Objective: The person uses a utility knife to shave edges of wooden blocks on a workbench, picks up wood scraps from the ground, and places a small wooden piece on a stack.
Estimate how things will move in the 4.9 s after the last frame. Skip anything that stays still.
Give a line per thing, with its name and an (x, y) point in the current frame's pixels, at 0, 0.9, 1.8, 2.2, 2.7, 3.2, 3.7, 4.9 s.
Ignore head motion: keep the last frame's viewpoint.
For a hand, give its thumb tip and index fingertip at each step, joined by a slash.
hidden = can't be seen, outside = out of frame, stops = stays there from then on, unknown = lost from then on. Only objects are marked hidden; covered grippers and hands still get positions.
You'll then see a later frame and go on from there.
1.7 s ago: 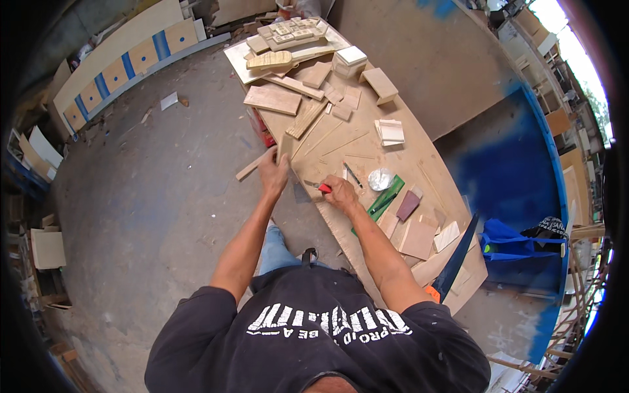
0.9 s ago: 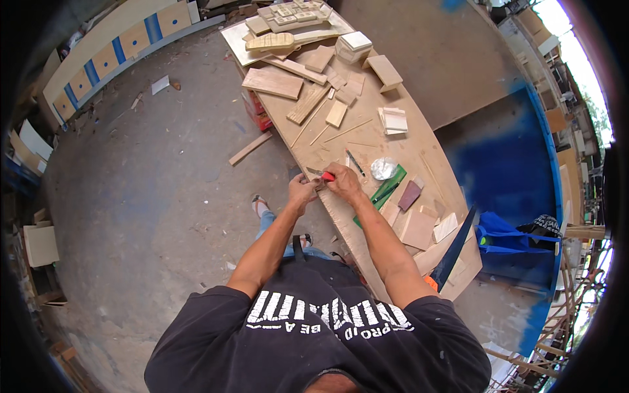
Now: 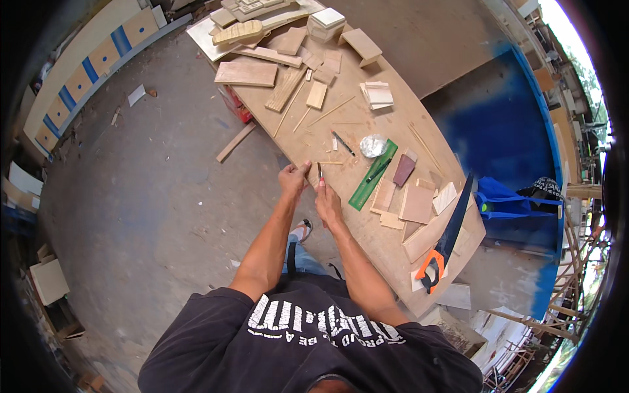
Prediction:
red utility knife: (320, 177) (318, 176) (317, 177) (317, 174) (316, 177) (314, 179) (311, 186) (332, 188)
thin wooden stick: (331, 163) (330, 163) (330, 166) (331, 166) (332, 169) (330, 169) (325, 177) (332, 182)
left hand: (308, 161)/(304, 164) (310, 161)/(306, 169) (311, 163)/(305, 171) (311, 162)/(305, 172) (311, 163)/(304, 170) (294, 151)/(286, 152) (306, 172)/(310, 169) (313, 177)/(312, 178)
right hand: (322, 181)/(318, 192) (317, 177)/(317, 192) (316, 178)/(315, 197) (315, 174)/(314, 193) (314, 178)/(309, 193) (313, 179)/(308, 191) (309, 186)/(306, 204) (332, 193)/(315, 210)

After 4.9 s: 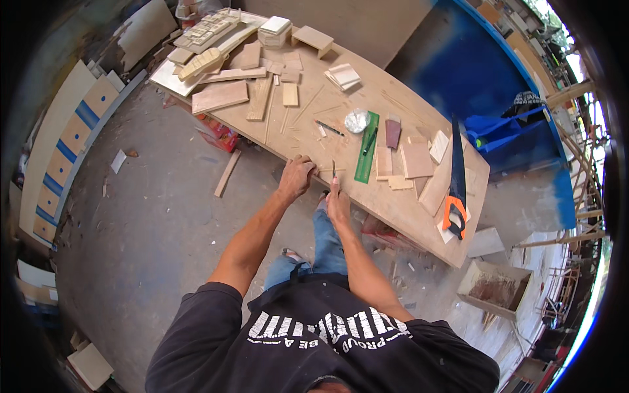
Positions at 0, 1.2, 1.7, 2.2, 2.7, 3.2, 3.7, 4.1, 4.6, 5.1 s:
red utility knife: (334, 175) (328, 188) (326, 181) (337, 192) (331, 192) (331, 191) (330, 194) (328, 187) (345, 198) (340, 198)
thin wooden stick: (331, 170) (337, 173) (335, 165) (338, 180) (340, 178) (341, 177) (341, 177) (338, 172) (347, 183) (347, 184)
left hand: (313, 170)/(312, 171) (318, 176)/(322, 173) (316, 172)/(319, 169) (321, 181)/(322, 179) (323, 180)/(324, 177) (321, 182)/(325, 178) (320, 186)/(325, 181) (319, 181)/(322, 178) (332, 189)/(333, 186) (332, 188)/(336, 185)
right hand: (336, 178)/(325, 202) (327, 189)/(329, 204) (325, 179)/(328, 197) (338, 194)/(335, 215) (330, 194)/(330, 211) (330, 193)/(331, 210) (330, 194)/(331, 213) (331, 187)/(330, 208) (346, 200)/(342, 218) (341, 200)/(340, 217)

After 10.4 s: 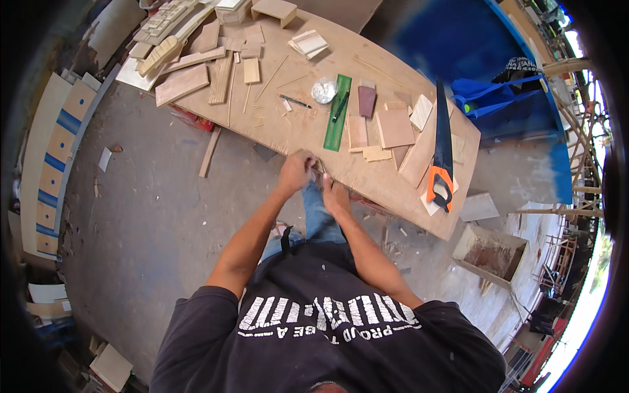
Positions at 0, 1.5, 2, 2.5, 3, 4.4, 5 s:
red utility knife: (324, 174) (353, 246) (340, 201) (335, 173) (344, 173) (282, 109) (262, 97)
left hand: (310, 161)/(310, 158) (302, 199)/(305, 194) (306, 170)/(306, 170) (301, 161)/(300, 157) (311, 158)/(311, 157) (246, 157)/(244, 155) (250, 129)/(251, 129)
right hand: (326, 173)/(329, 190) (341, 237)/(343, 236) (340, 202)/(339, 199) (340, 168)/(342, 168) (336, 164)/(339, 165) (304, 137)/(303, 126) (280, 127)/(278, 115)

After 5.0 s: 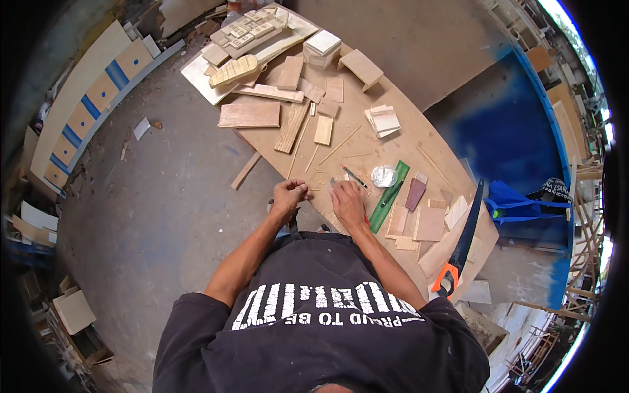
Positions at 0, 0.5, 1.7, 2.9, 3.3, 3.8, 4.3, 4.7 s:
thin wooden stick: hidden hidden hidden hidden hidden hidden (363, 206) (344, 201)
right hand: (333, 194)/(335, 183) (322, 174)/(320, 168) (357, 142)/(361, 141) (342, 160)/(345, 158) (352, 150)/(351, 150) (325, 182)/(325, 179) (362, 165)/(362, 164) (361, 202)/(364, 201)

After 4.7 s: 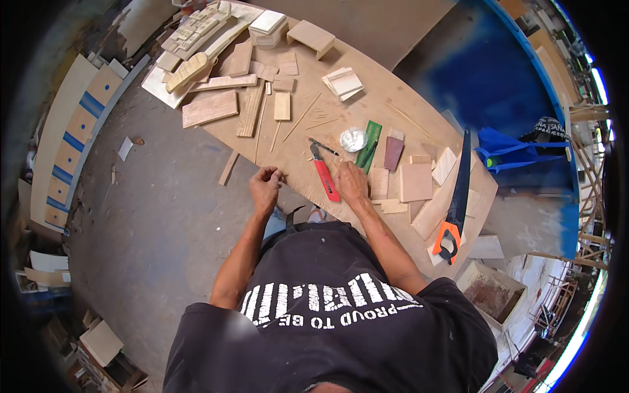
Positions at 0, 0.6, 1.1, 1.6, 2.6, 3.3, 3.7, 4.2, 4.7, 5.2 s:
thin wooden stick: (319, 173) (289, 170) (288, 177) (290, 170) (287, 169) (286, 168) (287, 170) (289, 167) (287, 170) (293, 164)
right hand: (340, 171)/(343, 169) (300, 174)/(298, 173) (291, 183)/(291, 178) (296, 172)/(296, 170) stops

